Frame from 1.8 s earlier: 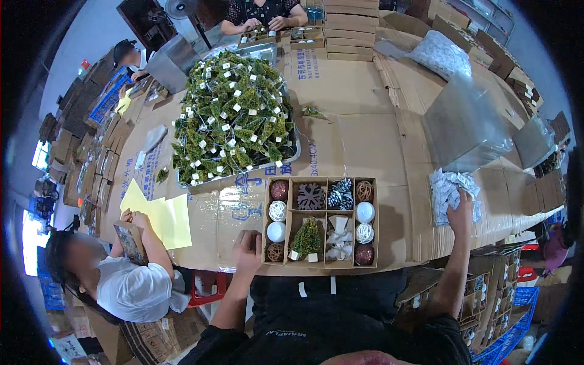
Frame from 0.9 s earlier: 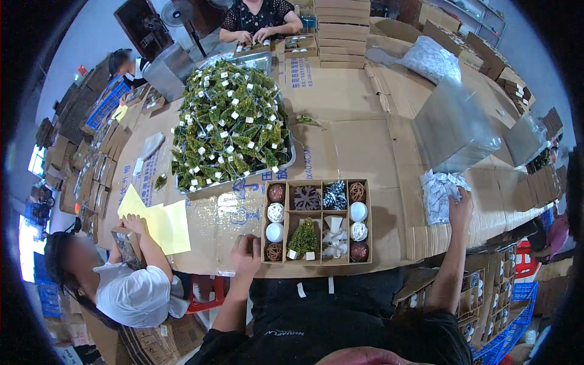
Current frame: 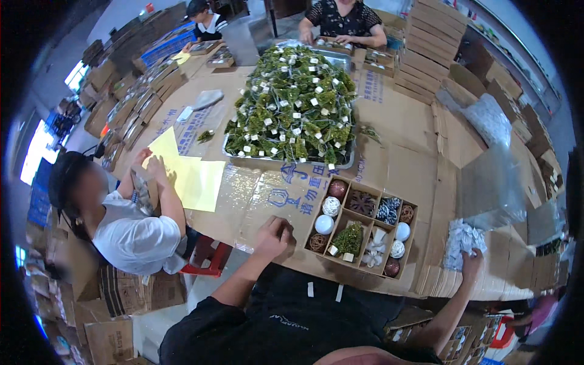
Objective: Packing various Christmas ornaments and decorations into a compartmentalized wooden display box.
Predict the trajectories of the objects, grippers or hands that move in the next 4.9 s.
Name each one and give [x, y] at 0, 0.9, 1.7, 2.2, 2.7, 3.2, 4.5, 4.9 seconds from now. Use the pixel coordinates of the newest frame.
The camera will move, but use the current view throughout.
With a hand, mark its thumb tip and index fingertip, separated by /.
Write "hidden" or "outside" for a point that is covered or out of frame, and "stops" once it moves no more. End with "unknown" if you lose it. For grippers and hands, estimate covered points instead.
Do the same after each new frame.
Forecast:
pair of miniature green trees: hidden hidden hidden hidden hidden [278, 80] [378, 187] [367, 227]
left hand: [286, 230]/[285, 226] [279, 230]/[280, 222] [285, 221]/[285, 213] [296, 130]/[286, 122] [298, 85]/[294, 87] [298, 49]/[299, 55] [402, 235]/[409, 208] [387, 267]/[393, 252]
right hand: [462, 253]/[471, 248] [509, 214]/[508, 209] [463, 250]/[469, 246] [413, 261]/[418, 252] [408, 261]/[414, 251] [408, 259]/[412, 252] [418, 193]/[410, 190] [441, 201]/[428, 195]

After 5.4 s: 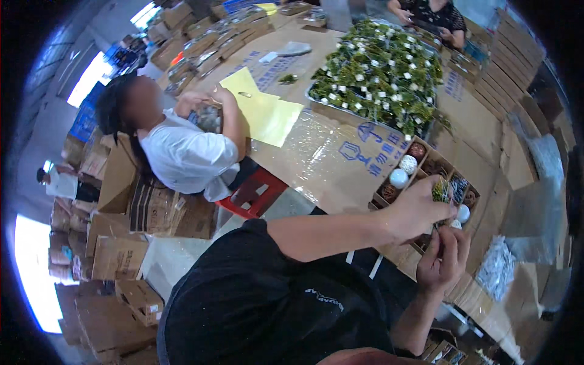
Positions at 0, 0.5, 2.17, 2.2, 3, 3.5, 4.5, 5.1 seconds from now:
pair of miniature green trees: [442, 191] [443, 176] [427, 187] [424, 187] [420, 192] stops
left hand: [453, 210]/[453, 192] [448, 181]/[460, 153] [386, 235]/[430, 199] [385, 235]/[429, 199] [367, 86]/[357, 68] [350, 45]/[345, 44] [351, 151]/[354, 147] [428, 231]/[435, 212]
right hand: [436, 233]/[441, 228] [454, 200]/[466, 186] [400, 230]/[416, 212] [402, 232]/[416, 212] [464, 249]/[469, 248] [455, 252]/[456, 248] [491, 267]/[498, 268] [536, 233]/[538, 229]

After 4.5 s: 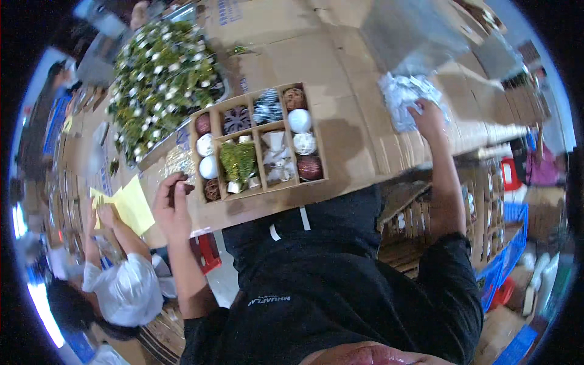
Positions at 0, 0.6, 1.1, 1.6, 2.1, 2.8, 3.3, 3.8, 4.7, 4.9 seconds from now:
compartment box filled with ornaments: [259, 143] [259, 143] [259, 143] [259, 143] [259, 143] [259, 143] [259, 143] [259, 143] [259, 143] [245, 142]
clear plastic lid: hidden hidden hidden hidden hidden [417, 30] [432, 31] [392, 45] [245, 134] [247, 132]
left hand: [177, 184]/[178, 175] [290, 176]/[279, 152] [244, 176]/[241, 146] [246, 178]/[243, 154] [256, 179]/[248, 156] [261, 174]/[259, 158] [255, 173]/[254, 154] [209, 215]/[158, 142] [189, 151]/[181, 147] [190, 150]/[192, 149]
right hand: [413, 108]/[421, 102] [425, 47]/[425, 41] [267, 144]/[248, 142] [266, 165]/[256, 162] [355, 48]/[345, 29] [447, 35]/[453, 37] [481, 31]/[482, 22] unknown

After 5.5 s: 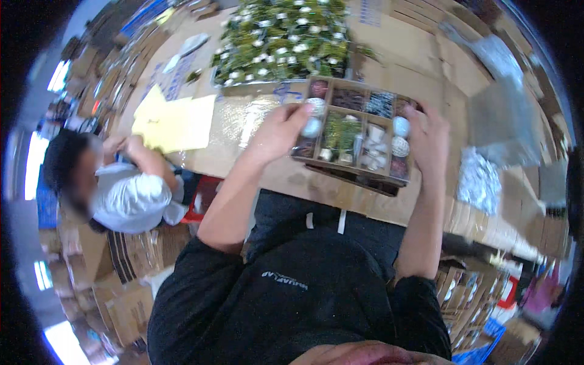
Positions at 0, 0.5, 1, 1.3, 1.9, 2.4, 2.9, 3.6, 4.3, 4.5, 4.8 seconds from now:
compartment box filled with ornaments: [356, 130] [305, 108] [188, 113] [221, 113] [221, 113] [221, 113] [221, 113] [221, 113] [221, 113] hidden hidden
pair of miniature green trees: [342, 133] [288, 118] [188, 122] [212, 118] hidden hidden hidden hidden hidden hidden hidden
clear plastic lid: [356, 129] [304, 107] [184, 113] [223, 111] [223, 111] [223, 111] [223, 111] [223, 111] [223, 111] hidden hidden
left hand: [311, 106]/[308, 116] [250, 106]/[265, 105] [183, 142]/[192, 134] [230, 136]/[234, 137] [316, 153]/[295, 149] [308, 154]/[292, 148] [303, 148]/[302, 141] [310, 154]/[299, 143] [304, 145]/[304, 138] [303, 143]/[301, 138] [336, 143]/[329, 94]
right hand: [411, 110]/[415, 100] [455, 143]/[458, 136] [431, 157]/[434, 148] [425, 158]/[428, 150] [413, 173]/[415, 170] [415, 172]/[415, 168] [426, 174]/[423, 168] stops

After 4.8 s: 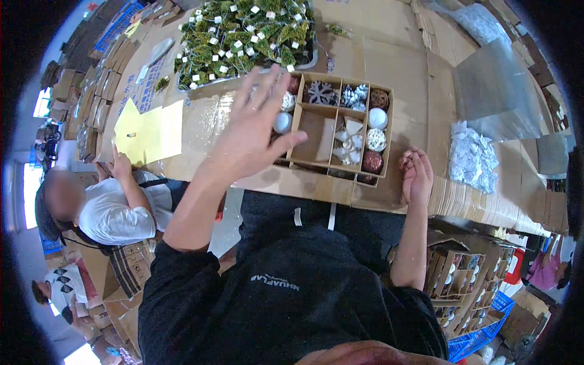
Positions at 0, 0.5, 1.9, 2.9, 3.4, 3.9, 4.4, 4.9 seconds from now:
pair of miniature green trees: hidden hidden hidden hidden hidden hidden [214, 14] [330, 138]
left hand: [299, 134]/[284, 81] [258, 79]/[251, 62] outside/[197, 7] [211, 2]/[204, 8] [243, 20]/[235, 21] outside outside [313, 68]/[351, 26]
right hand: [417, 155]/[413, 147] [418, 156]/[414, 148] [417, 153]/[412, 145] [418, 152]/[414, 144] [418, 154]/[415, 144] [420, 151]/[414, 141] [426, 152]/[418, 143] [336, 71]/[336, 46]

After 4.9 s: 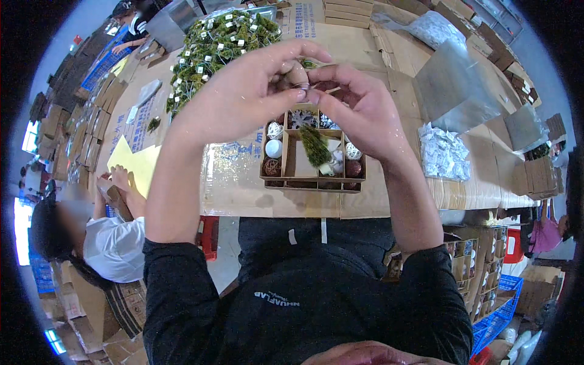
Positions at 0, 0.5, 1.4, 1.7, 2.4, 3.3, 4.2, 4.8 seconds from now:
pair of miniature green trees: [316, 148] [303, 122] [338, 198] [322, 178] [317, 147] hidden [311, 163] [311, 163]
left hand: [298, 95]/[323, 60] [311, 92]/[328, 61] [361, 211]/[369, 192] [332, 180]/[345, 177] [311, 158]/[308, 128] [317, 191]/[314, 164] [216, 182]/[210, 174] [217, 184]/[212, 175]
right hand: [315, 96]/[312, 77] [318, 104]/[317, 79] [386, 138]/[376, 135] [377, 158]/[374, 157] [323, 153]/[328, 138] [300, 150]/[308, 149] [241, 67]/[240, 64] [217, 29]/[223, 25]

